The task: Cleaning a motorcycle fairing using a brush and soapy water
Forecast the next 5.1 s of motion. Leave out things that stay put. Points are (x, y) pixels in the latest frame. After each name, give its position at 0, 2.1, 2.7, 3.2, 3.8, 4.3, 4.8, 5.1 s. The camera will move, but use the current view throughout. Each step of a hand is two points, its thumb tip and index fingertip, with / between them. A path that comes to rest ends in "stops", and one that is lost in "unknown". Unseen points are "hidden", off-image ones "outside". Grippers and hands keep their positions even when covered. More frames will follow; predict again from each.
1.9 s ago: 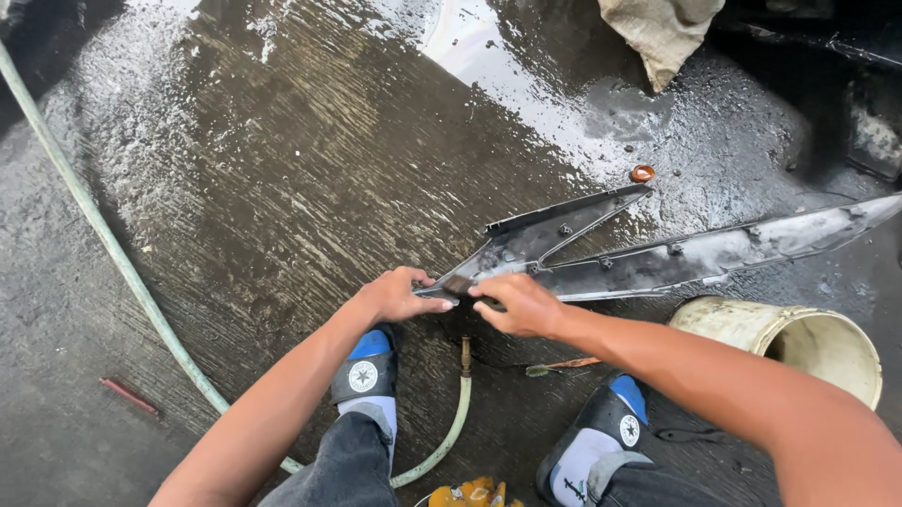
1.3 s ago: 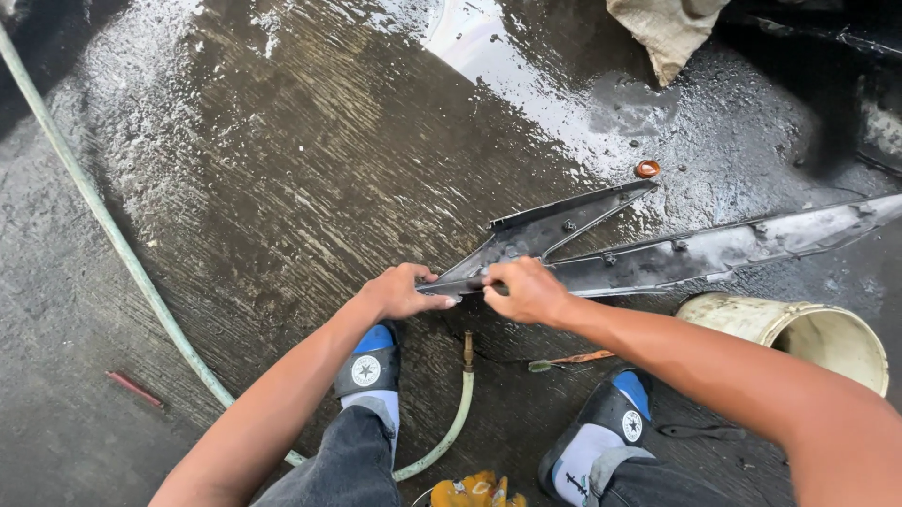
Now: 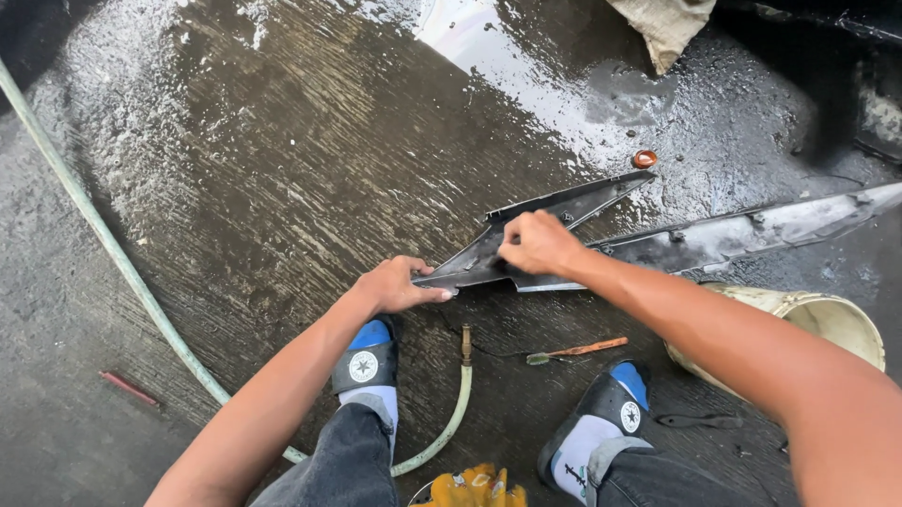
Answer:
black forked motorcycle fairing: (620, 253) (610, 248) (604, 232) (596, 232) (594, 231) (591, 229) (598, 232) (598, 234)
dark-handled paintbrush: (510, 248) (738, 237) (452, 267) (426, 269) (420, 264) (447, 251) (500, 253) (460, 272)
left hand: (447, 298)/(433, 276) (399, 288)/(398, 277) (398, 282)/(398, 267) (395, 280)/(395, 267) (392, 279)/(394, 267) (392, 278)/(393, 266) (401, 282)/(401, 263) (400, 282)/(400, 264)
right hand: (507, 250)/(512, 258) (704, 254)/(704, 230) (455, 275)/(454, 268) (426, 282)/(425, 274) (425, 275)/(420, 269) (444, 261)/(442, 256) (501, 264)/(501, 257) (468, 281)/(464, 271)

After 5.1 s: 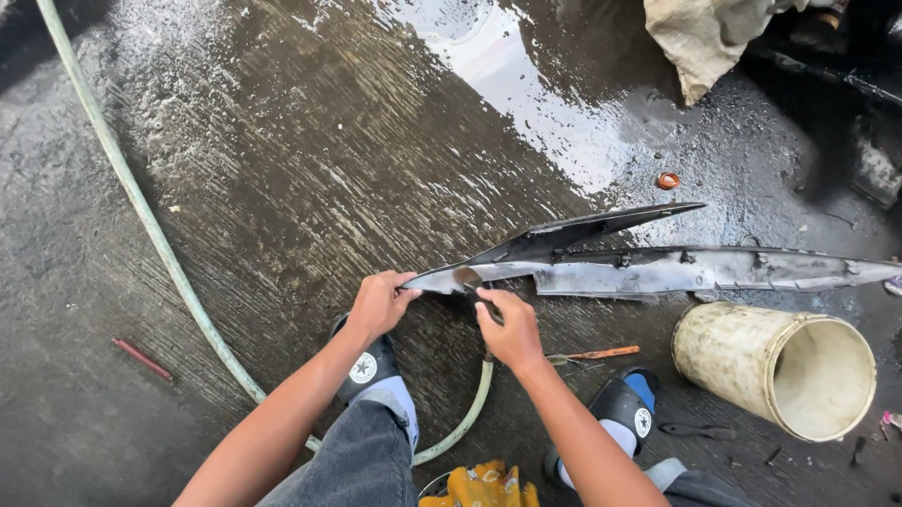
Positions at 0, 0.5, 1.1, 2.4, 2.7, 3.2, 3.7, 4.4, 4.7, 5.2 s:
dark-handled paintbrush: (479, 292) (511, 275) (546, 264) (480, 286) (456, 288) (482, 276) (475, 284) (491, 278) (488, 282) (510, 294)
left hand: (415, 293)/(416, 275) (415, 291)/(415, 273) (418, 302)/(417, 287) (427, 271)/(435, 283) (423, 264)/(438, 286) (435, 288)/(438, 292) (437, 298)/(437, 289) stops
right hand: (486, 302)/(483, 292) (512, 285)/(511, 275) (543, 274)/(541, 268) (477, 300)/(476, 290) (460, 301)/(456, 300) (478, 267)/(483, 272) (483, 274)/(483, 283) (492, 276)/(491, 282) (494, 288)/(490, 287) (503, 307)/(500, 301)

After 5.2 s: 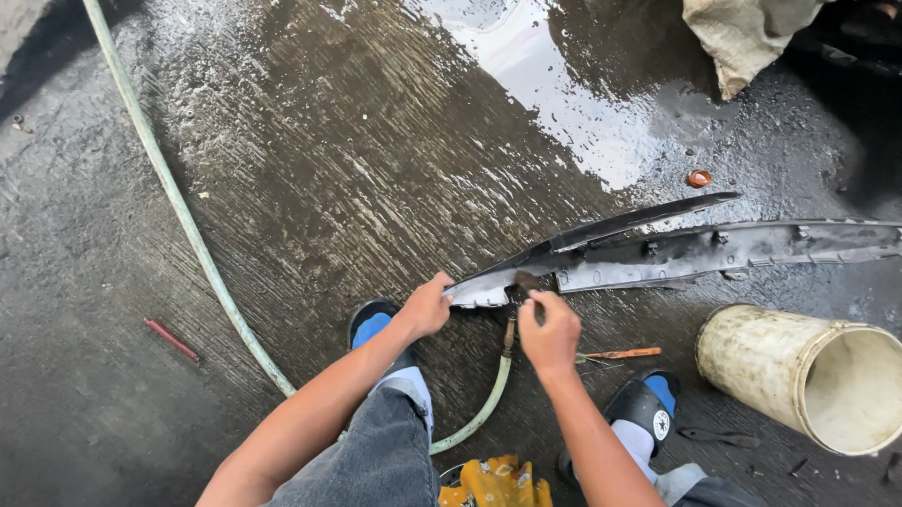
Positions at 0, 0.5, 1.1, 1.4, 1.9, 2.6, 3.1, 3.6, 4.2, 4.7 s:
black forked motorcycle fairing: (650, 261) (652, 251) (650, 249) (657, 254) (660, 257) (657, 253) (654, 248) (658, 237) (664, 236) (654, 232)
dark-handled paintbrush: (531, 293) (552, 271) (487, 278) (537, 276) (492, 287) (477, 284) (492, 279) (510, 275) (447, 276) (488, 265)
left hand: (450, 297)/(451, 284) (438, 273)/(441, 259) (450, 296)/(460, 278) (451, 310)/(462, 276) (452, 315)/(462, 276) (450, 321)/(458, 279) (447, 321)/(457, 276) (435, 314)/(449, 271) (442, 322)/(439, 282) (442, 304)/(435, 281)
right hand: (524, 306)/(522, 299) (546, 284)/(545, 274) (484, 294)/(485, 285) (524, 286)/(523, 279) (497, 297)/(494, 290) (479, 296)/(476, 289) (492, 289)/(488, 281) (515, 293)/(510, 281) (448, 287)/(447, 277) (483, 279)/(482, 271)

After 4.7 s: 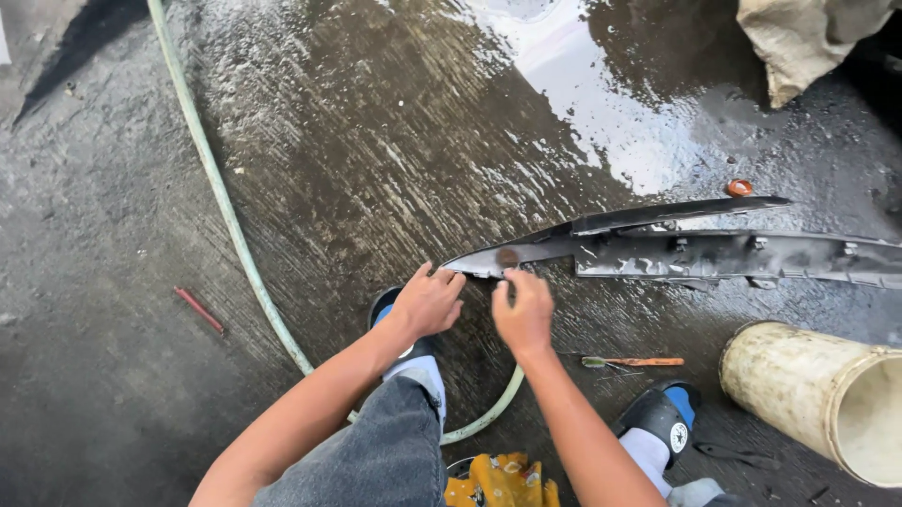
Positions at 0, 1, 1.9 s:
black forked motorcycle fairing: (679, 253) (665, 265) (647, 257)
dark-handled paintbrush: (509, 272) (571, 270) (758, 272)
left hand: (459, 307)/(454, 284) (459, 276)/(473, 262) (430, 251)/(442, 236)
right hand: (503, 285)/(502, 278) (560, 285)/(562, 277) (745, 278)/(738, 272)

